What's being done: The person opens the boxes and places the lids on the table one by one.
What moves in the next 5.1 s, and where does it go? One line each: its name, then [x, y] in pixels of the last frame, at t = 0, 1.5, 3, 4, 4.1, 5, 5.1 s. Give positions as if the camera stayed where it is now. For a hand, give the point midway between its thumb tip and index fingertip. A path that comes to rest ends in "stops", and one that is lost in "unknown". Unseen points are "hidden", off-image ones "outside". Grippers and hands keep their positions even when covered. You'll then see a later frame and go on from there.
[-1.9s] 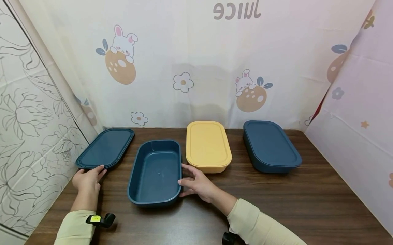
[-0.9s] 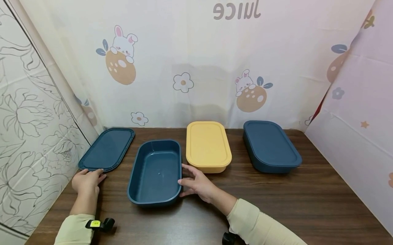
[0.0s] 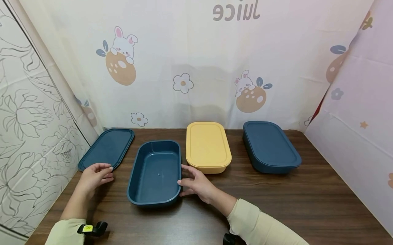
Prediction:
dark blue box: [155, 174] [152, 171] [144, 163] [143, 156] [143, 155] [142, 149] [141, 149]
left hand: [117, 169] [133, 175] [126, 165] [125, 158] [125, 157] [125, 151] [125, 151]
right hand: [184, 174] [179, 176] [170, 166] [167, 158] [167, 157] [165, 151] [165, 150]

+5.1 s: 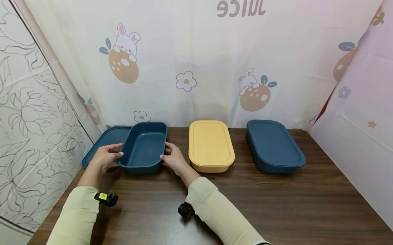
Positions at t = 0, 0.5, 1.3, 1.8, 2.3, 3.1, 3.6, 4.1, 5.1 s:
left hand: [128, 149] [127, 145] [126, 143] [127, 142] [127, 143] [134, 149] [150, 159] [167, 164] [190, 158]
right hand: [168, 149] [166, 146] [166, 143] [165, 143] [167, 145] [167, 153] [178, 161] [198, 162] [233, 155]

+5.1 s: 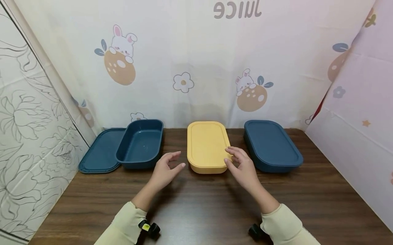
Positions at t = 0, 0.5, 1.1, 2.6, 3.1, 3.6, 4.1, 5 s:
yellow lid: [209, 144] [209, 144] [209, 144] [208, 145] [208, 146] [207, 148] [207, 150] [207, 153]
yellow box: [209, 171] [209, 171] [210, 170] [210, 172] [208, 175] [210, 178] [210, 181] [212, 185]
left hand: [188, 159] [192, 154] [195, 148] [196, 149] [195, 151] [194, 152] [193, 154] [192, 158]
right hand: [232, 155] [237, 150] [237, 145] [234, 148] [234, 149] [234, 152] [234, 154] [233, 157]

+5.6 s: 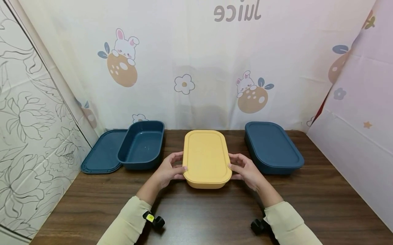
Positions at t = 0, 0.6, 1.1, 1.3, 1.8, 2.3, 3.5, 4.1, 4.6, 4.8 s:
yellow lid: [206, 156] [206, 157] [207, 159] [207, 160] [207, 160] [209, 162] [211, 163] stops
yellow box: [207, 186] [207, 187] [207, 190] [207, 190] [208, 192] [209, 193] [212, 195] stops
left hand: [192, 161] [192, 162] [192, 164] [191, 165] [192, 166] [194, 167] [196, 169] stops
right hand: [233, 161] [234, 162] [234, 164] [235, 164] [236, 165] [237, 167] [240, 168] stops

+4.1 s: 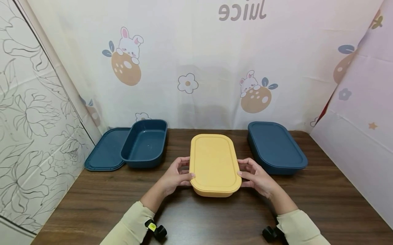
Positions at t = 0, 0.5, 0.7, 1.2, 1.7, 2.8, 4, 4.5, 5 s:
yellow lid: [214, 163] [214, 163] [216, 163] [220, 164] [224, 164] [227, 165] stops
yellow box: [215, 195] [215, 195] [216, 196] [221, 197] [224, 197] [227, 198] [229, 199] [229, 199] [236, 199]
left hand: [199, 168] [200, 168] [200, 168] [205, 169] [209, 169] [212, 170] [219, 176] [230, 184] [237, 196]
right hand: [243, 168] [244, 168] [245, 169] [250, 170] [254, 171] [257, 171] [257, 183] stops

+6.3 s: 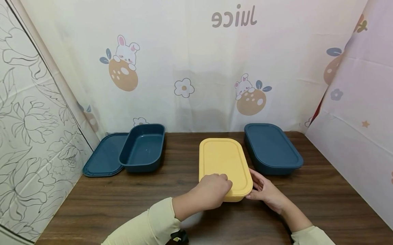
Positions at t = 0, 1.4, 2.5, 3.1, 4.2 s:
yellow lid: [225, 166] [225, 163] [224, 161] [223, 159] [222, 158]
left hand: [230, 194] [228, 194] [226, 192] [225, 191] [222, 191]

